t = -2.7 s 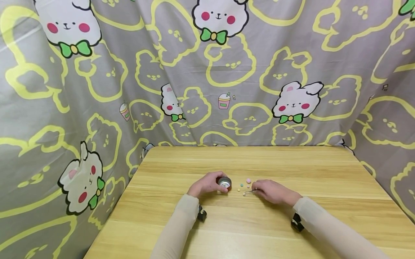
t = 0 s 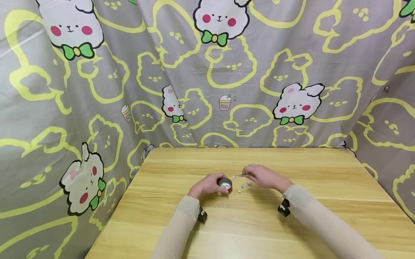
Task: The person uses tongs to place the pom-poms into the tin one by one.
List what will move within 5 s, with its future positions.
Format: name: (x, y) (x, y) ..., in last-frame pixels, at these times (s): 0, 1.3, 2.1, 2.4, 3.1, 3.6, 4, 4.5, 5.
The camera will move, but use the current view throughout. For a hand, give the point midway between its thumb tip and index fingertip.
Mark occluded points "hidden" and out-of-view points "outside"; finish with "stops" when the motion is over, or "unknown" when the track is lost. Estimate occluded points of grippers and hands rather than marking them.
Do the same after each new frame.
metal tongs: (243, 175) (234, 180) (234, 180) (234, 180) (242, 178) (247, 183) (248, 186) stops
small pale yellow pom-pom: (233, 177) (225, 183) (225, 184) hidden hidden hidden hidden hidden hidden
right hand: (245, 177) (237, 182) (236, 183) (236, 182) (244, 180) (249, 186) (249, 189) stops

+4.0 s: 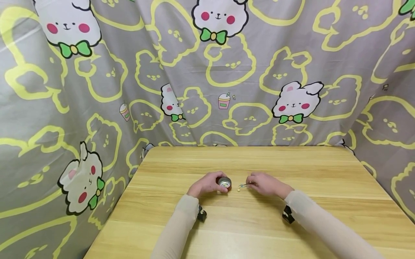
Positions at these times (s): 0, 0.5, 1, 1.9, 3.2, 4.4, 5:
metal tongs: (247, 185) (247, 187) (247, 187) (249, 186) (250, 186) (249, 176) (242, 173)
yellow pom-pom: (239, 189) (239, 189) (239, 190) (241, 189) (243, 188) (240, 178) (233, 175)
right hand: (249, 188) (248, 190) (249, 190) (250, 190) (252, 187) (251, 178) (245, 176)

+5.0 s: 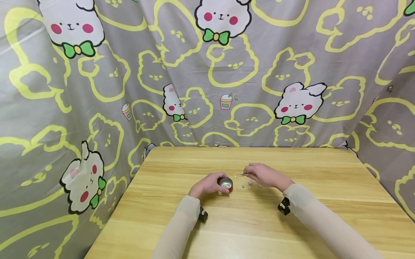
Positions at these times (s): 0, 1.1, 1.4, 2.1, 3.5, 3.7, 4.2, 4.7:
metal tongs: (244, 174) (237, 177) (236, 177) (235, 179) (238, 177) (241, 176) (252, 174) (264, 174)
yellow pom-pom: (235, 176) (228, 180) (228, 180) (227, 183) hidden hidden hidden hidden
right hand: (246, 177) (238, 179) (238, 180) (237, 181) (239, 180) (243, 179) (254, 177) (266, 177)

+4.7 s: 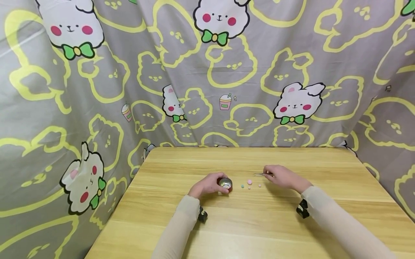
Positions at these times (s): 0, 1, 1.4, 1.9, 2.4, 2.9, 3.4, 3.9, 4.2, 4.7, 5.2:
metal tongs: (263, 174) (268, 182) (268, 184) (268, 184) (268, 184) (268, 180) (264, 177) (258, 173) (255, 172) (248, 172) (244, 173)
small lilac pom-pom: (259, 186) (259, 186) (259, 186) (260, 185) (260, 186) (260, 183) (255, 179) (250, 175) (246, 174) (239, 174) (235, 176)
right hand: (266, 177) (271, 185) (270, 186) (270, 187) (271, 187) (271, 183) (267, 180) (261, 176) (257, 175) (251, 175) (246, 176)

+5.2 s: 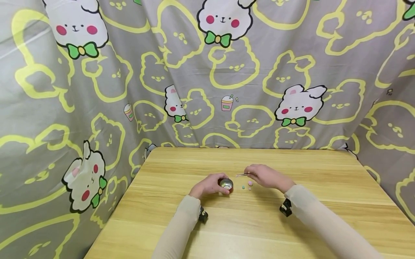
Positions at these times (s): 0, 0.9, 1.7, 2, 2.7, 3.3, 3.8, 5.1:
metal tongs: (245, 174) (236, 179) (234, 180) (234, 180) (236, 178) (244, 174) (255, 174) (259, 186)
small lilac pom-pom: (236, 176) (227, 182) (226, 184) hidden hidden hidden hidden hidden
right hand: (247, 177) (238, 181) (235, 183) (235, 183) (237, 180) (245, 177) (255, 178) (260, 189)

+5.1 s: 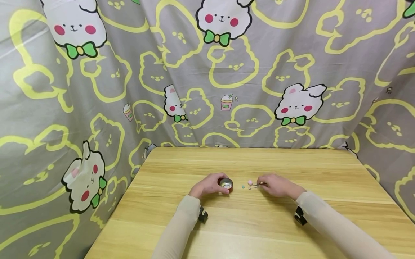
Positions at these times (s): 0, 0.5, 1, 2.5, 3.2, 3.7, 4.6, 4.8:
metal tongs: (259, 185) (259, 186) (259, 186) (257, 174) (247, 172) (240, 175) (234, 179) (235, 178)
small peach pom-pom: (250, 189) (250, 188) (250, 188) (249, 177) (238, 174) (231, 177) (226, 181) hidden
right hand: (260, 188) (261, 189) (261, 189) (259, 177) (249, 174) (241, 177) (237, 180) (237, 181)

